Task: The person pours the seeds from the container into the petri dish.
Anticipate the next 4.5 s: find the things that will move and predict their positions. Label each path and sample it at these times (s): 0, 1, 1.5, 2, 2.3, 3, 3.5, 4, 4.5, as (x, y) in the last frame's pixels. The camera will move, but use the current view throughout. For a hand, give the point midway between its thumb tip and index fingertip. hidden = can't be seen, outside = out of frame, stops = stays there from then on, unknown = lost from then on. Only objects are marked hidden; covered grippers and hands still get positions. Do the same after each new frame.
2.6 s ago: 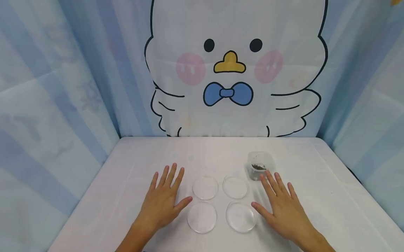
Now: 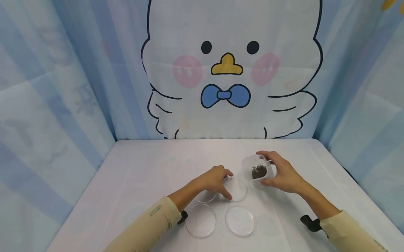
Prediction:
clear square plastic seed container: (258, 169) (251, 172) (250, 172) (249, 172) (248, 172) stops
right hand: (259, 167) (251, 169) (249, 171) (248, 171) (246, 172) stops

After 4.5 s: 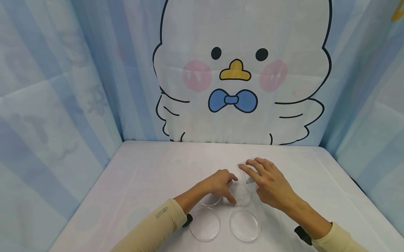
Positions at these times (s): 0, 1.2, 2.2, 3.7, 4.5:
right hand: (249, 176) (249, 175) (248, 177) (246, 178) (256, 171)

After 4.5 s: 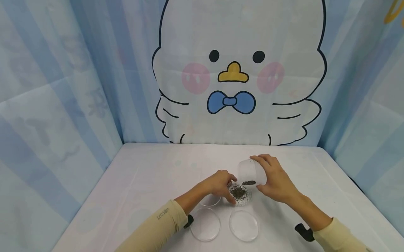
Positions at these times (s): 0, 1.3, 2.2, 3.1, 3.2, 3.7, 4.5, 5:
clear square plastic seed container: (252, 172) (261, 171) stops
clear round petri dish lid: (209, 196) (209, 196) (209, 196) (209, 195) (208, 193) (205, 184) (221, 181) (241, 191)
left hand: (237, 191) (238, 190) (206, 192) (209, 191) (208, 189) (212, 181) (230, 180) (246, 190)
right hand: (255, 171) (265, 167) (243, 188) (242, 190) (242, 191) (242, 191) (247, 190) (265, 194)

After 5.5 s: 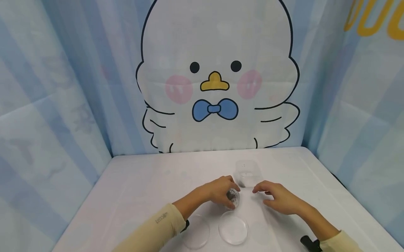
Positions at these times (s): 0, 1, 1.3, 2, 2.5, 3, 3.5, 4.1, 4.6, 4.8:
clear square plastic seed container: (247, 174) (247, 174) (247, 174) (247, 173) (257, 181) (257, 195) (256, 204) (253, 207) stops
left hand: (238, 199) (235, 202) (231, 216) (234, 226) stops
right hand: (258, 196) (261, 188) (261, 174) (251, 170) (260, 177) (260, 194) (258, 201) (252, 205) (249, 209) (248, 209)

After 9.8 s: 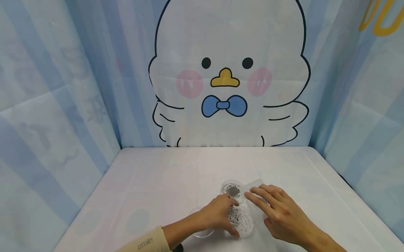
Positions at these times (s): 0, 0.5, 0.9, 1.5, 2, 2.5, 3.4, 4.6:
clear square plastic seed container: (255, 199) (254, 198) (254, 198) (253, 197) (253, 197) (252, 197) (259, 189) (257, 174)
right hand: (255, 204) (254, 203) (255, 203) (255, 202) (255, 203) (254, 203) (262, 186) (265, 173)

